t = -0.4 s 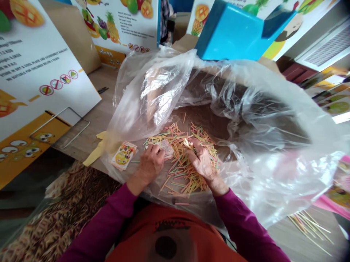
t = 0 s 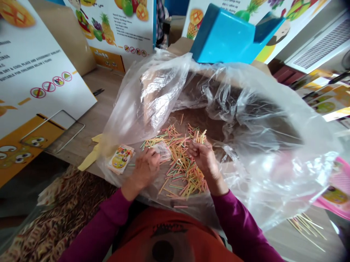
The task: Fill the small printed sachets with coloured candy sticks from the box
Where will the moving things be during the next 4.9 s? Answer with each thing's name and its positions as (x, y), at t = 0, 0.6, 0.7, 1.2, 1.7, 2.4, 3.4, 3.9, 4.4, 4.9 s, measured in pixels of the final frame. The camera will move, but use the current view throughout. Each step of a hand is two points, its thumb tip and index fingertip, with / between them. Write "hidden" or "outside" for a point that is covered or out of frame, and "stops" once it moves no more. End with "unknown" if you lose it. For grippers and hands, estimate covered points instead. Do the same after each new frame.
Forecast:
small printed sachet: (162, 151) (161, 152) (165, 151) (169, 150) (165, 156) (115, 161) stops
bunch of coloured candy sticks: (199, 142) (199, 148) (202, 146) (185, 146) hidden hidden hidden hidden hidden hidden
left hand: (157, 156)/(157, 163) (159, 155)/(155, 163) (164, 155)/(160, 162) (177, 153)/(171, 157) (181, 156)/(178, 159) (159, 162)/(159, 155) (159, 156)/(158, 160) (157, 158)/(158, 161) (157, 157)/(157, 161) (155, 157)/(156, 163)
right hand: (191, 142)/(196, 147) (200, 141)/(186, 147) (206, 138)/(189, 141) (184, 140)/(166, 142) (170, 148)/(157, 146) (181, 167)/(183, 160) (185, 159)/(184, 151) (188, 165)/(188, 150) unknown

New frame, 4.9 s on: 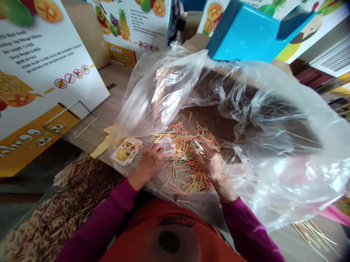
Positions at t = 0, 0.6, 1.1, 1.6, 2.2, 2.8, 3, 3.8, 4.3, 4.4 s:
small printed sachet: (166, 146) (165, 147) (172, 147) (178, 148) (180, 164) (178, 159) (133, 148) stops
bunch of coloured candy sticks: (200, 149) (210, 145) (209, 137) (192, 147) hidden hidden hidden hidden hidden hidden
left hand: (161, 152)/(161, 157) (160, 153)/(160, 158) (169, 151)/(169, 154) (183, 153)/(179, 155) (184, 158)/(183, 162) (176, 166)/(175, 152) (133, 152)/(138, 143) (161, 155)/(163, 155) (164, 152)/(165, 157) (162, 151)/(164, 156)
right hand: (193, 148)/(193, 149) (203, 137)/(205, 145) (214, 124)/(194, 122) (190, 142)/(172, 140) (175, 145)/(169, 149) (175, 162)/(175, 163) (179, 166)/(175, 158) unknown

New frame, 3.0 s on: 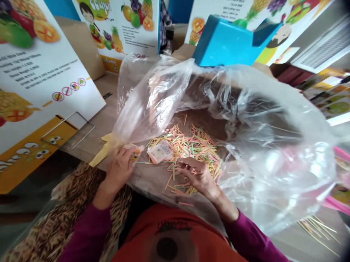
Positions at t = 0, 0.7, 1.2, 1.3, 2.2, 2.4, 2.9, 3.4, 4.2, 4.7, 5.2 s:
small printed sachet: (160, 151) (160, 151) (160, 151) (160, 151) (171, 151) (173, 152) (175, 154) (174, 156) (173, 157) (130, 154) (130, 154)
bunch of coloured candy sticks: hidden hidden hidden (192, 152) (214, 144) (208, 147) (212, 145) (207, 146) hidden hidden hidden
left hand: (133, 158)/(138, 149) (161, 159)/(163, 159) (163, 156)/(165, 161) (162, 155)/(164, 160) (168, 151)/(167, 157) (171, 153)/(169, 159) (174, 157)/(171, 162) (177, 157)/(171, 163) (171, 159)/(172, 161) (162, 157)/(164, 154) (164, 158)/(167, 157)

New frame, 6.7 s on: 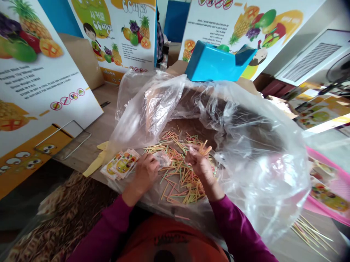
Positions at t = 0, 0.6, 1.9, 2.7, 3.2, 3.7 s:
small printed sachet: (161, 159) (173, 158) (127, 163) stops
left hand: (156, 163)/(157, 170) (176, 160)/(174, 163) (162, 165)/(162, 164) (160, 163)/(160, 168) (158, 161)/(159, 167) (157, 164)/(158, 168)
right hand: (189, 146)/(185, 148) (190, 144)/(171, 144) (205, 191)/(187, 176) (196, 171)/(191, 161) (196, 162)/(194, 158) (193, 158)/(192, 155)

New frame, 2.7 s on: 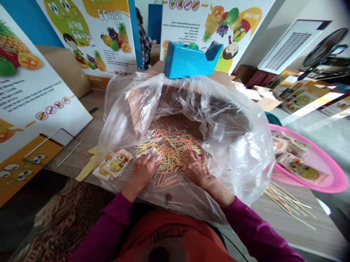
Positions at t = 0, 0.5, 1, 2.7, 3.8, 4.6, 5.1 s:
small printed sachet: (150, 154) (150, 154) (150, 154) (151, 157) (161, 155) (152, 168) (120, 164)
bunch of coloured candy sticks: hidden hidden (185, 150) hidden (183, 143) hidden hidden
left hand: (152, 160)/(153, 164) (150, 158)/(152, 163) (149, 161)/(151, 164) (145, 159)/(144, 167) (167, 157)/(165, 158) (152, 167)/(152, 165) (153, 160)/(155, 156)
right hand: (187, 163)/(182, 155) (186, 154)/(184, 151) (183, 151)/(182, 149) unknown

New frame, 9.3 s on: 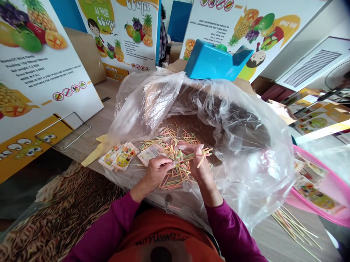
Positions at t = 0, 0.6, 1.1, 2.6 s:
small printed sachet: (175, 161) (179, 157) (175, 168) (128, 156)
left hand: (174, 163)/(174, 165) (185, 159)/(180, 163) (176, 171)/(175, 175) (155, 158)/(157, 158)
right hand: (198, 144)/(178, 151) (198, 141)/(194, 127) (174, 169)/(175, 174) unknown

